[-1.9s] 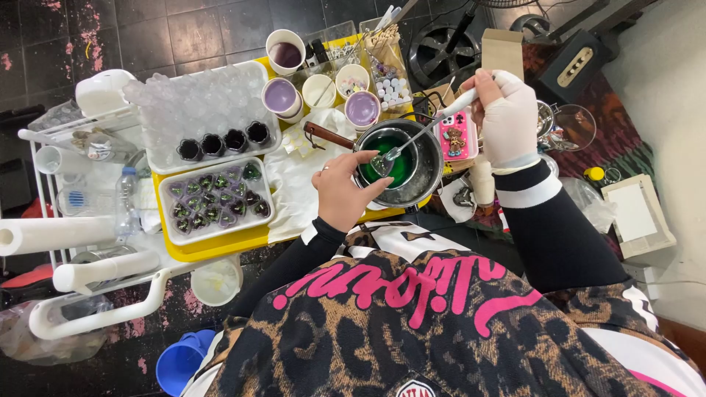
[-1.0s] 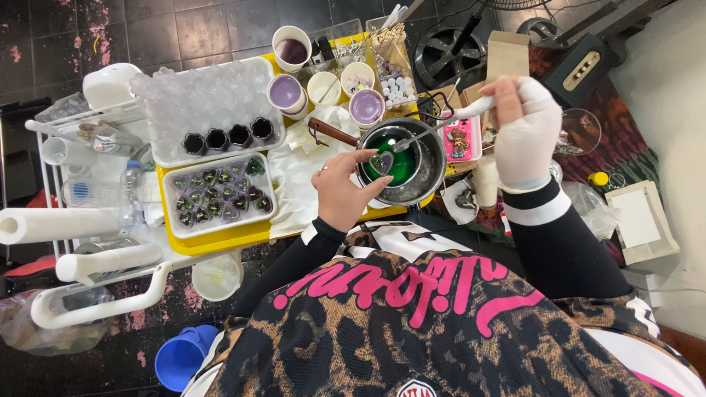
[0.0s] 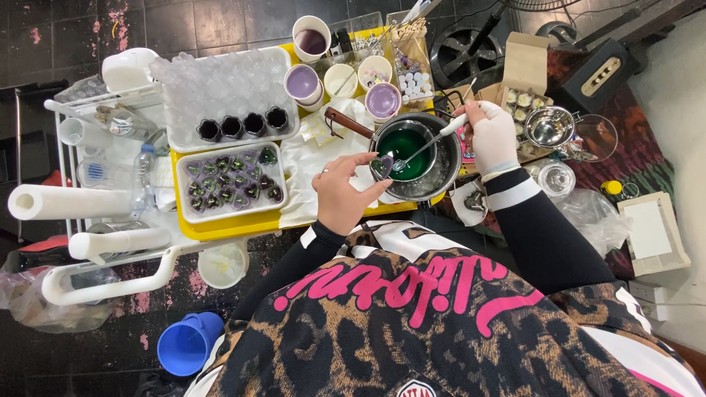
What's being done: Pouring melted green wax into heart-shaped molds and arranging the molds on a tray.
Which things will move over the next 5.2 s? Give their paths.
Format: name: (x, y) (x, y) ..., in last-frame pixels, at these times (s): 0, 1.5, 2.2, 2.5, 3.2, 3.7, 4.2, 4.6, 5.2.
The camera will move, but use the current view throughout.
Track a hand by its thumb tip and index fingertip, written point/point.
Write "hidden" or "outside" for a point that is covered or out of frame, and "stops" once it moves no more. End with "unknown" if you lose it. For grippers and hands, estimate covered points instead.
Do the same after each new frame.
metal spoon with white handle: (435, 139) (440, 133) (447, 130) (440, 138) (452, 129) (450, 126) (446, 134) (449, 130) (434, 142)
heart-shaped mold with green wax: (382, 165) (390, 162) (390, 162) (389, 164) (391, 165) (399, 164) (394, 164) (387, 166) (383, 166)
left hand: (388, 186)/(375, 158) (397, 182)/(384, 152) (396, 182)/(383, 154) (396, 184)/(383, 156) (397, 185)/(385, 157) (402, 184)/(392, 155) (399, 183)/(386, 155) (393, 185)/(380, 158) (391, 185)/(376, 159)
right hand: (470, 102)/(457, 114) (485, 97)/(471, 105) (486, 103)/(474, 109) (465, 108)/(455, 118) (504, 84)/(489, 100) (501, 79)/(484, 97) (498, 99)/(484, 109) (490, 93)/(478, 105) (462, 102)/(450, 117)

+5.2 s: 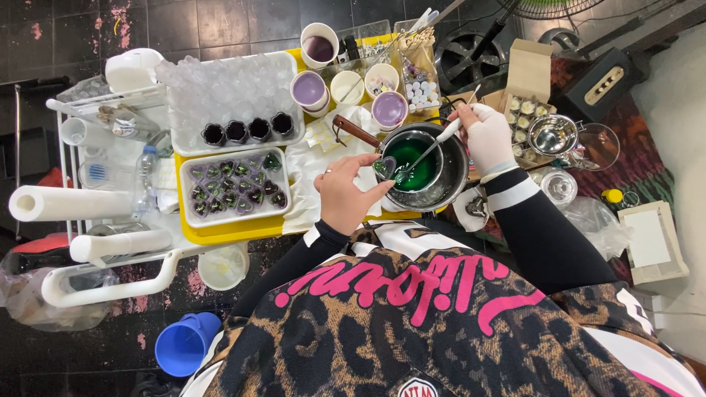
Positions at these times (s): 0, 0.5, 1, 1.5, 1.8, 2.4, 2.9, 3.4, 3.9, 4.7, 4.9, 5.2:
metal spoon with white handle: (435, 144) (447, 132) (444, 128) (442, 138) (455, 124) (438, 141) (451, 133) (452, 130) (444, 142) (448, 133) (441, 139) (439, 143)
right hand: (462, 105)/(451, 119) (492, 86)/(478, 101) (492, 80)/(475, 95) (493, 100)/(479, 109) (512, 83)/(497, 97) (465, 103)/(454, 117) (498, 88)/(485, 105) (502, 80)/(485, 98) (488, 106)/(474, 118) (484, 103)/(475, 113) (468, 106)/(459, 117) (469, 105)/(457, 120)

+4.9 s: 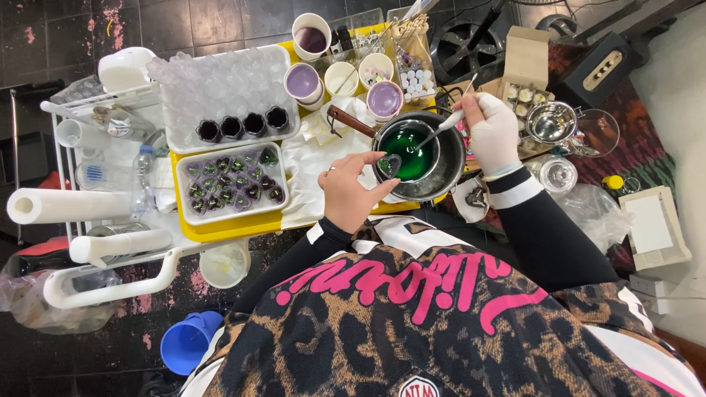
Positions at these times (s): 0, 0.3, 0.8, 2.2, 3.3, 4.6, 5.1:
metal spoon with white handle: (438, 131) (437, 136) (450, 120) (448, 124) (450, 114) (439, 120) (435, 132)
right hand: (465, 98)/(456, 108) (466, 97)/(454, 112) (499, 72)/(484, 91) (483, 87)/(474, 98) (499, 59)/(483, 80) (468, 82)/(459, 94) (464, 85)/(452, 103)

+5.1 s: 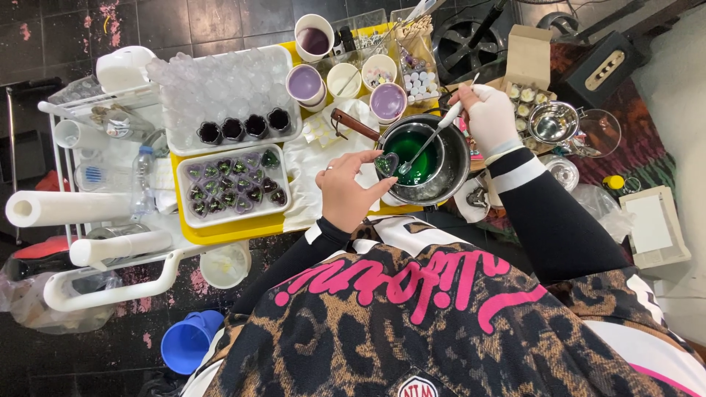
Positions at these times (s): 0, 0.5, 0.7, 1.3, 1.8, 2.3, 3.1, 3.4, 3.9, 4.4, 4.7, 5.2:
metal spoon with white handle: (435, 133) (446, 116) (442, 117) (438, 129) (437, 121) (432, 133) (438, 120) (433, 134) (446, 120) (433, 135) (438, 127) (440, 116)
right hand: (463, 87)/(452, 104) (487, 57)/(471, 81) (486, 58)/(467, 81) (485, 93)/(472, 101) (463, 85)/(453, 97) (462, 85)/(450, 102) (482, 64)/(466, 85) (471, 102)/(460, 109) (487, 75)/(473, 91) (449, 91)/(442, 108) (467, 79)/(455, 97) (488, 54)/(472, 78)

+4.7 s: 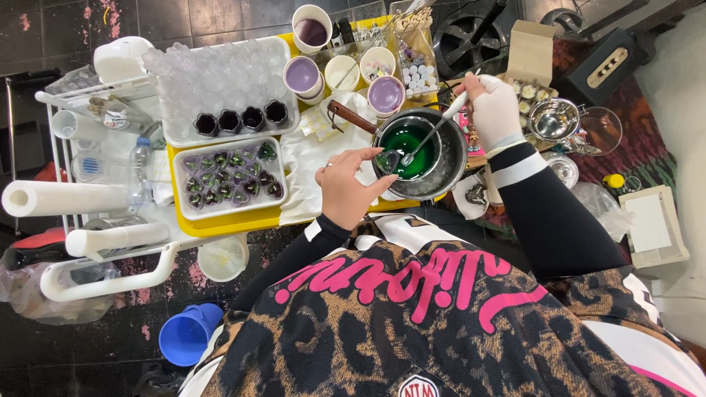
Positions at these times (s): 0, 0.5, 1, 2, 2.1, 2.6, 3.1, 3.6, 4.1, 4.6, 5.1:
metal spoon with white handle: (439, 124) (442, 112) (437, 126) (430, 130) (432, 127) (446, 108) (433, 125) (455, 117) (429, 120) (434, 118) (443, 113)
right hand: (469, 75)/(457, 94) (491, 50)/(474, 74) (486, 83)/(470, 96) (450, 84)/(442, 102) (458, 79)/(447, 97) (491, 47)/(474, 72) (471, 75)/(461, 91) (523, 83)/(506, 98) (454, 80)/(444, 95) (473, 69)/(460, 89) (496, 54)/(476, 78)

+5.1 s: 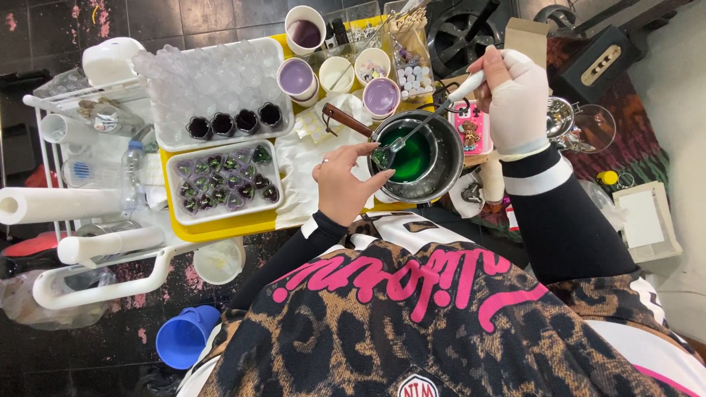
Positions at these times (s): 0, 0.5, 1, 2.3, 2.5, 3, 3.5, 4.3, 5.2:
metal spoon with white handle: (441, 109) (433, 121) (445, 115) (456, 126) (463, 127) (460, 141) (474, 137) stops
heart-shaped mold with green wax: (383, 157) (385, 158) (386, 158) (326, 172) (315, 174) (284, 185) (247, 200) (239, 207) (252, 196)
heart-shaped mold with dark filling: (260, 181) (260, 181) (260, 181) (260, 181) (260, 181) (260, 181) (260, 181) (259, 203) (325, 176)
left hand: (389, 176)/(376, 149) (391, 177)/(377, 149) (392, 177)/(377, 149) (336, 186)/(317, 166) (325, 188)/(305, 167) (294, 200)/(276, 177) (258, 212)/(235, 191) (250, 219)/(228, 200) (262, 209)/(242, 188)
right hand: (493, 48)/(474, 73) (480, 76)/(465, 91) (513, 66)/(493, 82) (480, 95)/(475, 93) (490, 96)/(487, 91) (467, 137)/(467, 141) (296, 204)/(307, 183) (290, 202)/(292, 183) (343, 179)/(350, 164)

